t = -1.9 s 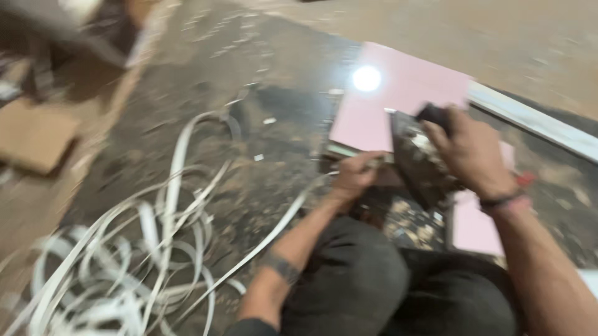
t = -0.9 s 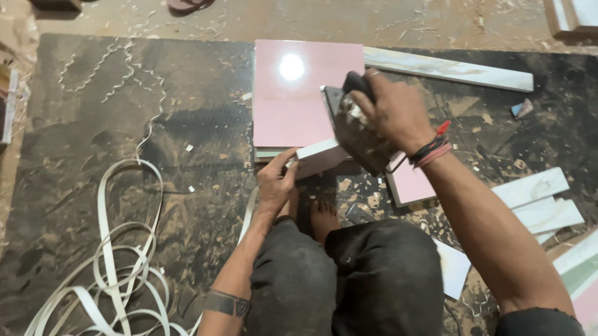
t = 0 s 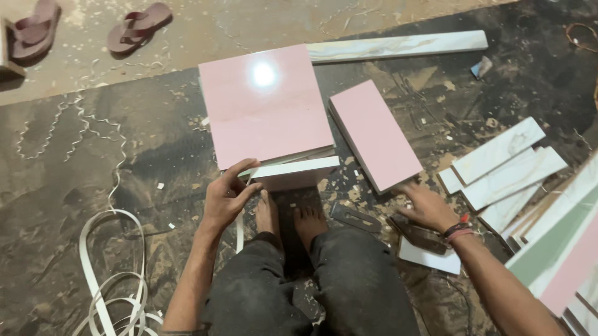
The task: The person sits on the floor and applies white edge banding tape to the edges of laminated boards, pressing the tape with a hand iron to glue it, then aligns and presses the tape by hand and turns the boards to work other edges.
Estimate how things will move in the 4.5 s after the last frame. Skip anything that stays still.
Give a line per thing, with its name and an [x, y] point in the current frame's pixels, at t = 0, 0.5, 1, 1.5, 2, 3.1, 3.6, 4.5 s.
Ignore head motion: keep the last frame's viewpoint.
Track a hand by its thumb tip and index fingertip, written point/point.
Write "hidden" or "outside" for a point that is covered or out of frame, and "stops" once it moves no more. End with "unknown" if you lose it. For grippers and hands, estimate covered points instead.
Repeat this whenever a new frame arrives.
pink laminated board with white edge: [294, 175] [284, 181] [289, 173] [284, 180] [295, 170] [277, 177] [265, 181] [281, 174]
long white edge banding tape: [112, 294] [85, 330] [84, 314] [108, 294] [239, 230] outside outside [70, 335]
left hand: [258, 187]/[252, 161] [247, 185]/[245, 178] [277, 155]/[273, 136] [369, 184]/[373, 139] [283, 191]/[276, 143] [248, 184]/[243, 165] [253, 184]/[251, 170] [253, 181]/[251, 171]
right hand: [392, 208]/[390, 186] [318, 173]/[315, 166] [321, 167]/[319, 148] [318, 170]/[321, 149] [303, 167]/[302, 152] [322, 167]/[315, 139] [239, 150]/[247, 132] [302, 102]/[291, 122]

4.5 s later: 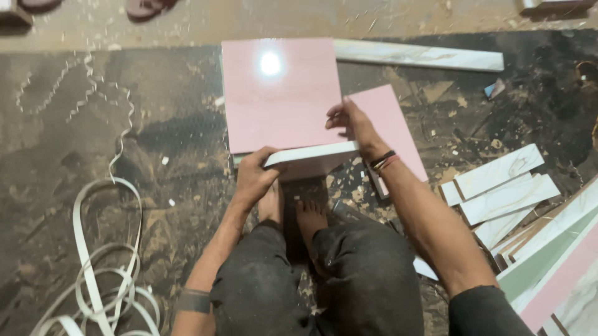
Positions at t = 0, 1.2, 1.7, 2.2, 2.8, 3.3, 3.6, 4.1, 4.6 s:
pink laminated board with white edge: [313, 162] [313, 161] [316, 161] [319, 160] [332, 152] [311, 159] [313, 160] [309, 168] [299, 169]
long white edge banding tape: [95, 294] [91, 296] [94, 298] [94, 292] [89, 280] [88, 292] [103, 300] [95, 307] [99, 286]
left hand: [285, 166]/[284, 155] [289, 166]/[285, 156] [290, 166]/[285, 155] [290, 167]/[286, 155] [286, 162]/[282, 147] [285, 166]/[282, 154] [261, 170]/[257, 168] [255, 173]/[253, 167] [245, 175]/[244, 170]
right hand: [346, 96]/[329, 113] [360, 143]/[370, 143] [362, 140]/[362, 140] [361, 102]/[353, 98] [250, 140]/[259, 119] [333, 115]/[344, 118] [305, 155]/[297, 145] [361, 163]/[357, 151] [346, 163]/[347, 155]

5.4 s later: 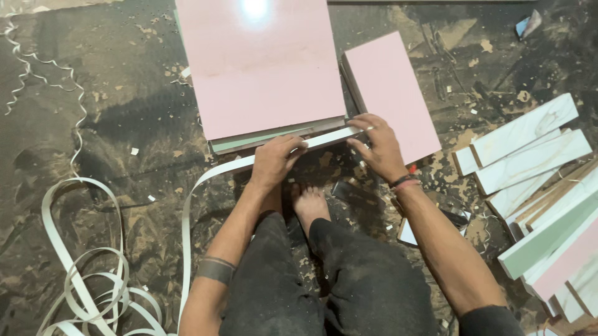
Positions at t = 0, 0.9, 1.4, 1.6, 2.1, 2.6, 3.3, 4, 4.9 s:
hand iron with black handle: [448, 218] [399, 159] [353, 136] [328, 143] [371, 131] [307, 151] [329, 144] [307, 158] [329, 150]
pink laminated board with white edge: [325, 143] [311, 147] [316, 147] [313, 149] [311, 148] [305, 151] [310, 150] [284, 164] [292, 166]
long white edge banding tape: [89, 294] [86, 296] [87, 309] [86, 312] [87, 313] [86, 325] [87, 325] outside outside
small cutter blade: [295, 151] [295, 151] [296, 150] [296, 150] [298, 151] [294, 152] [293, 152] [226, 173] [224, 176]
left hand: [305, 151]/[303, 145] [305, 153]/[302, 148] [304, 153]/[303, 147] [304, 153]/[303, 147] [305, 152]/[301, 147] [303, 153]/[295, 149] [302, 152]/[293, 149] [230, 178]/[227, 174] [233, 183]/[227, 177]
right hand: [348, 142]/[351, 125] [428, 127]/[418, 136] [368, 97]/[377, 101] [342, 104]/[356, 107] [392, 88]/[404, 94] [324, 107]/[339, 109] [346, 105]/[359, 107] [317, 112]/[331, 110] [345, 101]/[356, 99]

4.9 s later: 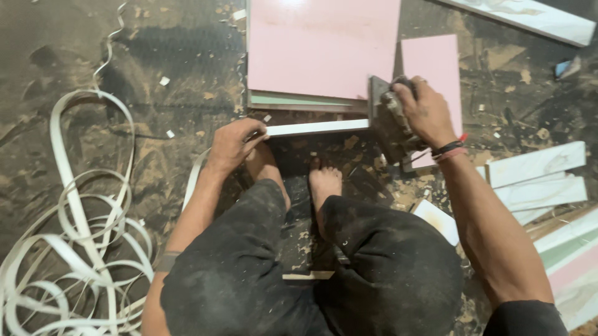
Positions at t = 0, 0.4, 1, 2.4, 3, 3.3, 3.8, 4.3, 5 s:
hand iron with black handle: [392, 121] [293, 127] [404, 119] [421, 123] [412, 123] [377, 124] [277, 130] [254, 130] [251, 134]
pink laminated board with white edge: [329, 135] [331, 129] [317, 132] [326, 133] [321, 136] [318, 134] [330, 129] stops
long white edge banding tape: [84, 243] [74, 260] [77, 265] [87, 247] [90, 249] [87, 251] [73, 270] [64, 290] [65, 293]
left hand: [266, 137]/[262, 129] [266, 135]/[263, 123] [269, 132]/[266, 122] [269, 131]/[265, 122] [267, 136]/[264, 126] [263, 136]/[260, 127] [259, 136]/[256, 125] [255, 129]/[249, 128] [257, 138]/[256, 121]
right hand: [399, 86]/[406, 88] [297, 95]/[308, 97] [422, 85]/[426, 87] [431, 99]/[438, 91] [423, 100]/[432, 97] [387, 101]/[397, 97] [284, 107]/[298, 98] [269, 106]/[283, 98] [262, 110]/[271, 107]

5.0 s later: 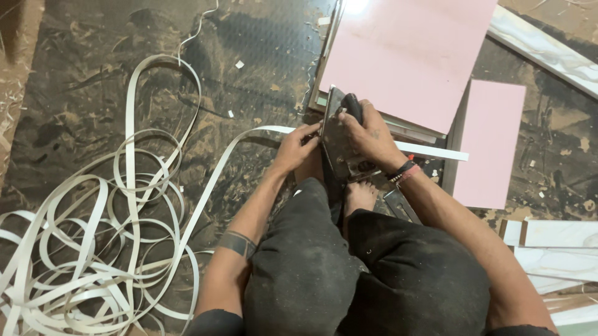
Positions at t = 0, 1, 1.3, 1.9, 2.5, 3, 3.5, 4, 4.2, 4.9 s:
hand iron with black handle: [344, 135] [348, 136] [352, 135] [495, 158] [457, 259] [460, 237] stops
pink laminated board with white edge: [397, 148] [395, 148] [395, 147] [385, 152] [410, 151] [400, 148] stops
long white edge banding tape: [117, 238] [127, 227] [127, 226] [156, 191] [177, 185] [174, 189] [167, 187] [167, 188] [169, 189] [171, 175]
left hand: [319, 140]/[322, 123] [316, 138]/[321, 124] [316, 137]/[321, 124] [319, 138]/[326, 128] [362, 149]/[366, 137] [362, 145]/[365, 134] [360, 145]/[364, 134] [363, 149]/[363, 138] [363, 148]/[364, 137] [345, 141]/[343, 132]
right hand: [343, 115]/[348, 114] [340, 115]/[350, 111] [344, 116]/[355, 110] [500, 138]/[506, 132] [450, 267]/[453, 260] [409, 155]/[418, 143] [415, 154]/[419, 146] [408, 161]/[415, 150] [399, 157]/[405, 148] [429, 114]/[449, 95]

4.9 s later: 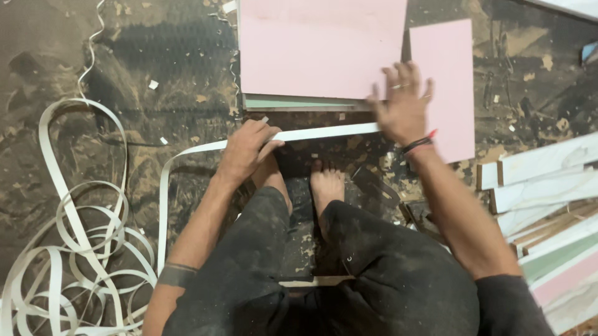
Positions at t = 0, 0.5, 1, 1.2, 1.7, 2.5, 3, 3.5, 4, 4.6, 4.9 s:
pink laminated board with white edge: [336, 136] [335, 134] [339, 131] [338, 133] [338, 132] [340, 131] [349, 133] [342, 133] [350, 130] [346, 141] [359, 138]
long white edge banding tape: [84, 252] [82, 259] [79, 260] [81, 262] [90, 239] [95, 239] [90, 254] [86, 254] [82, 266] [67, 315] [78, 318]
left hand: [280, 144]/[277, 133] [285, 142]/[289, 114] [298, 145]/[300, 108] [285, 146]/[285, 116] [279, 141]/[282, 128] [280, 139]/[280, 130] [282, 143]/[283, 136] [282, 138]/[282, 133] [275, 133]/[283, 112] [334, 136]/[352, 120] [339, 143]/[335, 124]
right hand: [360, 91]/[376, 63] [348, 77]/[354, 51] [365, 106]/[372, 79] [357, 106]/[363, 88] [334, 101]/[360, 125] [301, 107]/[327, 128] [293, 124]/[304, 127] [374, 144]/[380, 103] [304, 127]/[292, 97] [357, 137]/[361, 115] [372, 139]/[372, 131]

